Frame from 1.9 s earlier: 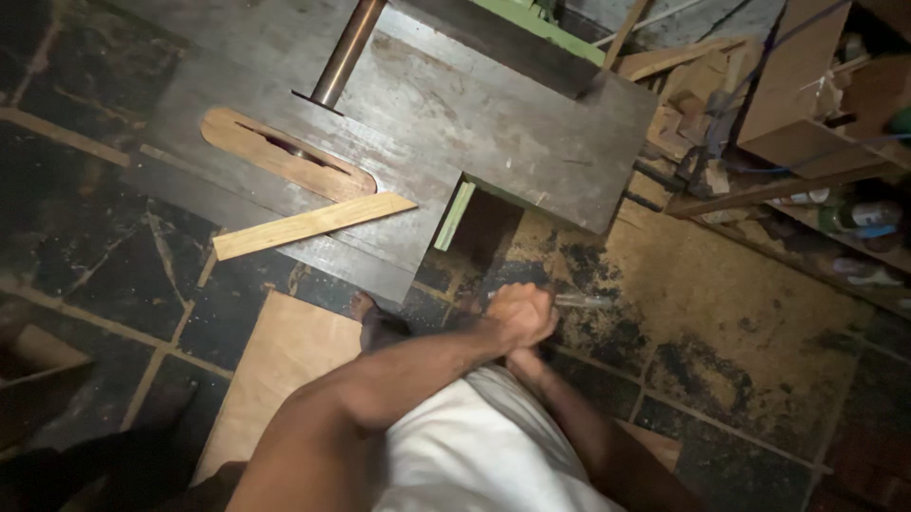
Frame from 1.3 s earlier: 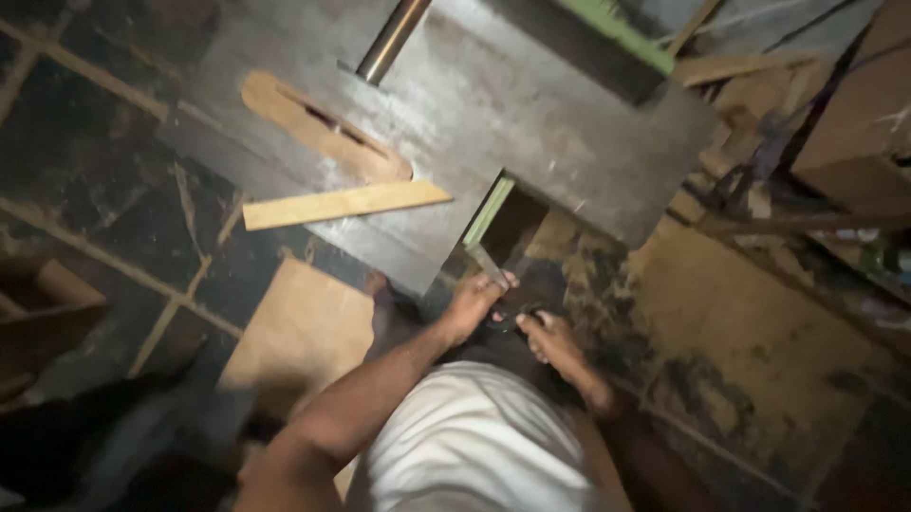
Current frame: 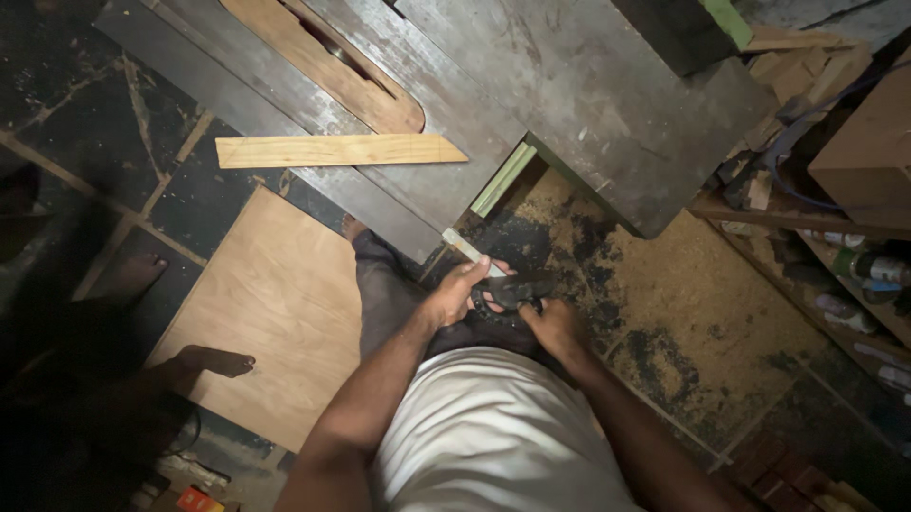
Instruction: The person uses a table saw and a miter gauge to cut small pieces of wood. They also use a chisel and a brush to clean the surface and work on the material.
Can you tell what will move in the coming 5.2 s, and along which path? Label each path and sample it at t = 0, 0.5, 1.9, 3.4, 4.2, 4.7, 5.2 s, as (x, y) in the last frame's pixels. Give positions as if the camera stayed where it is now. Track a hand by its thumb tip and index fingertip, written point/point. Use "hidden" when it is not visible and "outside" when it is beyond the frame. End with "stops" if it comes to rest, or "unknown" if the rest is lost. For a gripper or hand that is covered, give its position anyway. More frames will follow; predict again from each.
pale wooden strip with angled end: (339, 149) (339, 149) (309, 141) (224, 100) (217, 90) stops
metal miter gauge: (510, 294) (504, 288) (372, 198) (256, 150) (249, 143) stops
left hand: (484, 257)/(505, 268) (479, 253)/(500, 263) (324, 169)/(302, 120) (251, 138)/(222, 85) (243, 132)/(218, 79) stops
right hand: (520, 307)/(534, 311) (522, 303)/(535, 296) (393, 211)/(412, 219) (262, 134)/(256, 105) (252, 120)/(247, 95) stops

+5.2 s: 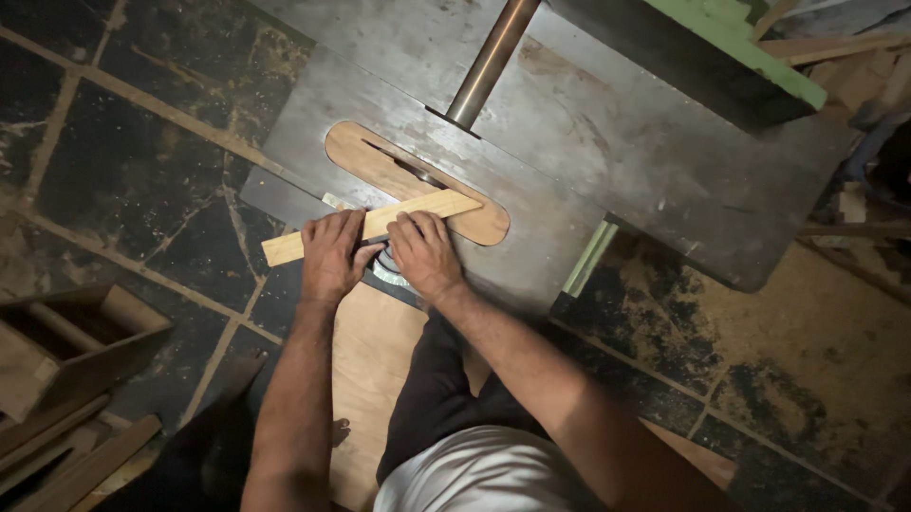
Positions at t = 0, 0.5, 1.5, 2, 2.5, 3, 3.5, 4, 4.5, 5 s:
pale wooden strip with angled end: (370, 225) (371, 224) (369, 220) (367, 218) (360, 215) (401, 238) (420, 260) stops
metal miter gauge: (389, 260) (388, 260) (388, 257) (391, 254) (385, 251) (428, 278) (447, 304) (449, 303) (449, 302) (469, 313)
left hand: (382, 249)/(362, 209) (382, 246)/(362, 208) (380, 243)/(359, 204) (380, 242)/(357, 202) (375, 239)/(352, 199) (412, 263)/(394, 224) (428, 286)/(413, 243) (433, 282)/(414, 243) (432, 279)/(415, 239) (402, 269)/(405, 243)
right hand: (392, 242)/(393, 224) (392, 244)/(392, 224) (390, 239)/(391, 219) (389, 237)/(389, 219) (386, 234)/(384, 217) (425, 259)/(425, 240) (445, 279)/(445, 260) (445, 279)/(445, 259) (445, 277)/(445, 257) (500, 279)/(522, 250)

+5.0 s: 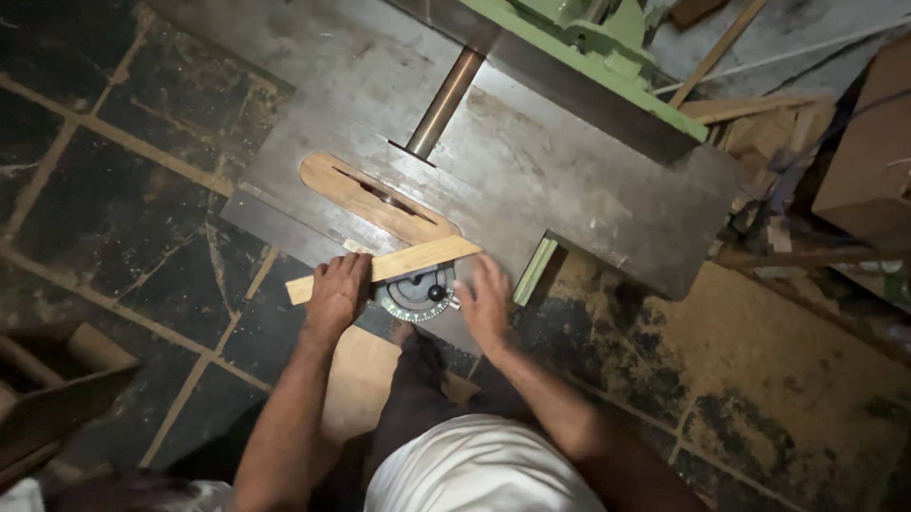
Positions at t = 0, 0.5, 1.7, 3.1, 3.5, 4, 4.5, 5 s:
pale wooden strip with angled end: (383, 266) (394, 285) (398, 306) (393, 303) (383, 304) (373, 278) (371, 277) (366, 277)
metal miter gauge: (419, 290) (419, 290) (419, 290) (419, 290) (419, 290) (419, 290) (402, 303) (398, 300)
left hand: (365, 281)/(368, 256) (365, 302)/(362, 276) (374, 335)/(369, 298) (376, 336)/(339, 308) (375, 326)/(356, 293) (362, 284)/(360, 268) (379, 286)/(370, 260) (392, 292)/(373, 259)
right hand: (455, 285)/(474, 257) (494, 293)/(500, 269) (518, 280)/(509, 261) (501, 317)/(480, 307) (511, 277)/(481, 304) (496, 327)/(485, 335) (413, 305)/(404, 268) (416, 291)/(404, 268)

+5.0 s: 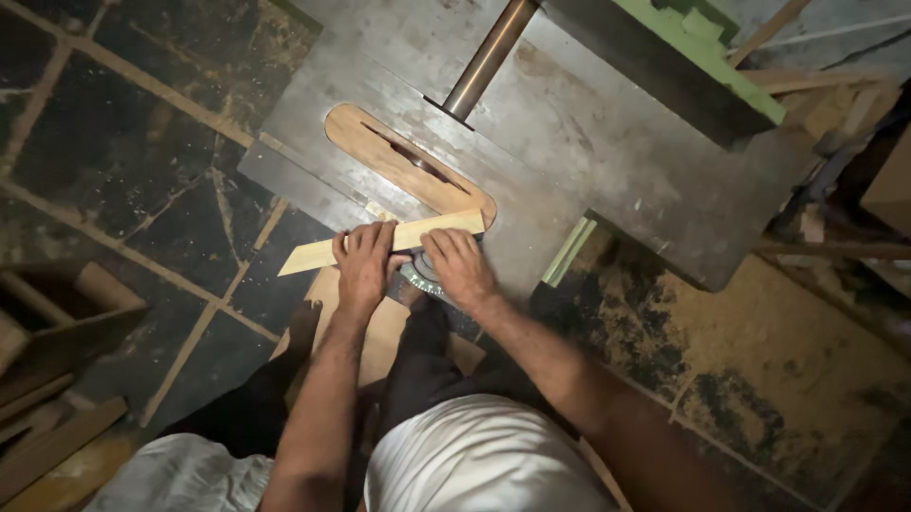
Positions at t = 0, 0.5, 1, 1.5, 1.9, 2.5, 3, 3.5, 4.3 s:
pale wooden strip with angled end: (384, 239) (385, 232) (388, 228) (391, 226) (390, 224) (389, 222) (386, 222) (379, 221) (405, 243)
metal miter gauge: (420, 267) (418, 259) (415, 254) (415, 252) (412, 253) (411, 253) (410, 251) (402, 253) (433, 281)
left hand: (409, 258)/(392, 221) (397, 254)/(388, 213) (383, 250)/(391, 212) (398, 254)/(395, 211) (395, 248)/(395, 208) (394, 249)/(392, 208) (390, 248)/(390, 208) (381, 248)/(381, 208) (412, 264)/(412, 227)
right hand: (434, 259)/(425, 234) (419, 248)/(417, 226) (413, 246)/(411, 225) (410, 245)/(408, 223) (408, 244)/(406, 222) (407, 244)/(406, 223) (407, 243)/(403, 224) (398, 243)/(395, 225) (428, 263)/(425, 243)

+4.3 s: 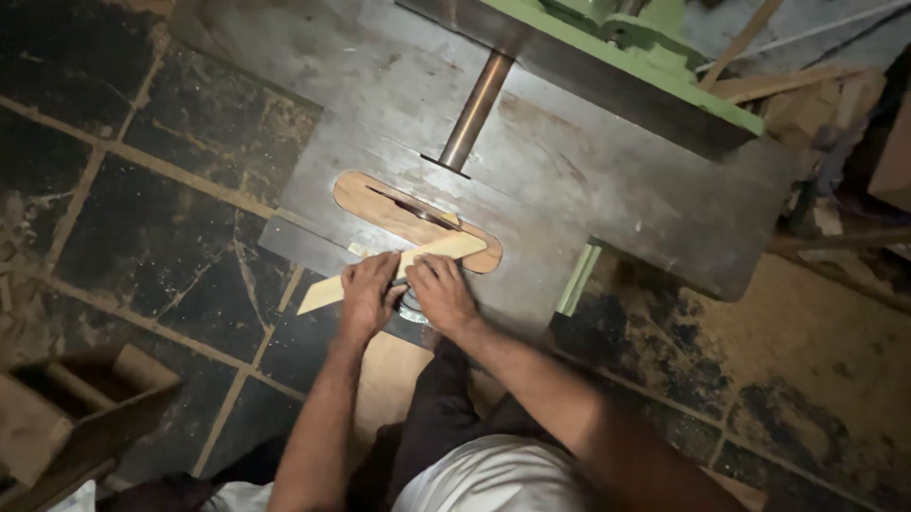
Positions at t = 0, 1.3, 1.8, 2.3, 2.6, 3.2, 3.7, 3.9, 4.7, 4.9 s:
pale wooden strip with angled end: (391, 270) (404, 268) (393, 260) (389, 256) (387, 254) (377, 254) (344, 246) (333, 252) (567, 214) (527, 183)
metal miter gauge: (410, 299) (423, 296) (409, 289) (405, 285) (404, 283) (392, 283) (362, 277) (355, 283) (320, 290) (320, 290)
left hand: (402, 289)/(397, 254) (414, 286)/(410, 251) (404, 278)/(399, 243) (398, 275)/(395, 239) (396, 277)/(394, 238) (385, 275)/(381, 237) (339, 276)/(340, 231) (305, 268)/(310, 245) (322, 328)/(278, 302) (307, 342)/(267, 322)
right hand: (415, 286)/(410, 268) (427, 283)/(421, 263) (414, 276)/(409, 256) (411, 271)/(406, 253) (410, 268)/(404, 251) (399, 267)/(393, 251) (371, 261)/(363, 245) (361, 269)/(355, 249) (549, 231)/(567, 178) (514, 198)/(526, 162)

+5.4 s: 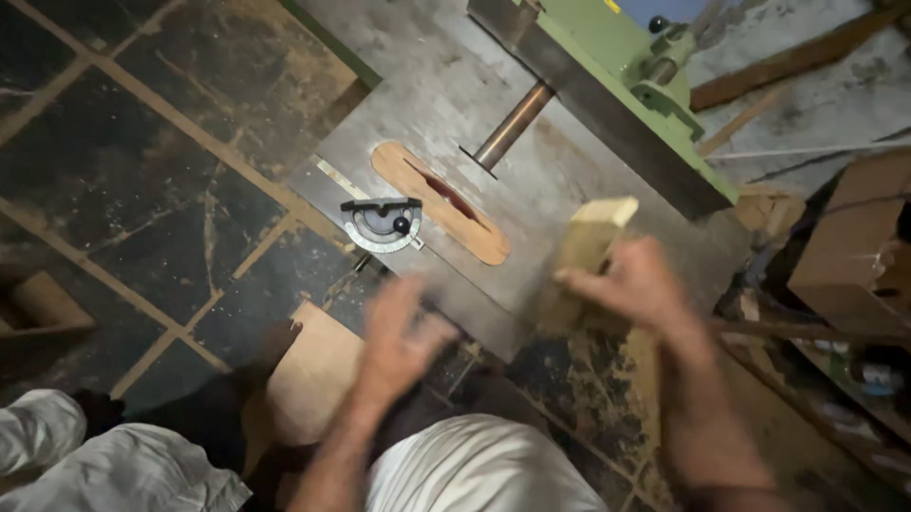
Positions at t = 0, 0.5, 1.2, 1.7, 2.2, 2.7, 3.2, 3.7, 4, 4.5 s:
pale wooden strip with angled end: (587, 263) (305, 303) (324, 301) (417, 278) (437, 283) (430, 282) (426, 269) stops
metal miter gauge: (383, 223) (374, 229) (417, 264) (476, 308) (476, 311) (458, 314) (444, 300) (441, 297) stops
left hand: (445, 327)/(414, 274) (331, 323)/(303, 315) (325, 326)/(300, 297) (414, 295)/(416, 263) (448, 316)/(438, 267) (437, 305)/(431, 263) (426, 292)/(424, 253) stops
right hand: (568, 277)/(577, 263) (404, 263)/(400, 233) (440, 274)/(433, 257) (488, 329)/(488, 309) (477, 328)/(483, 304) (450, 303)/(458, 281) (438, 291)/(449, 265) stops

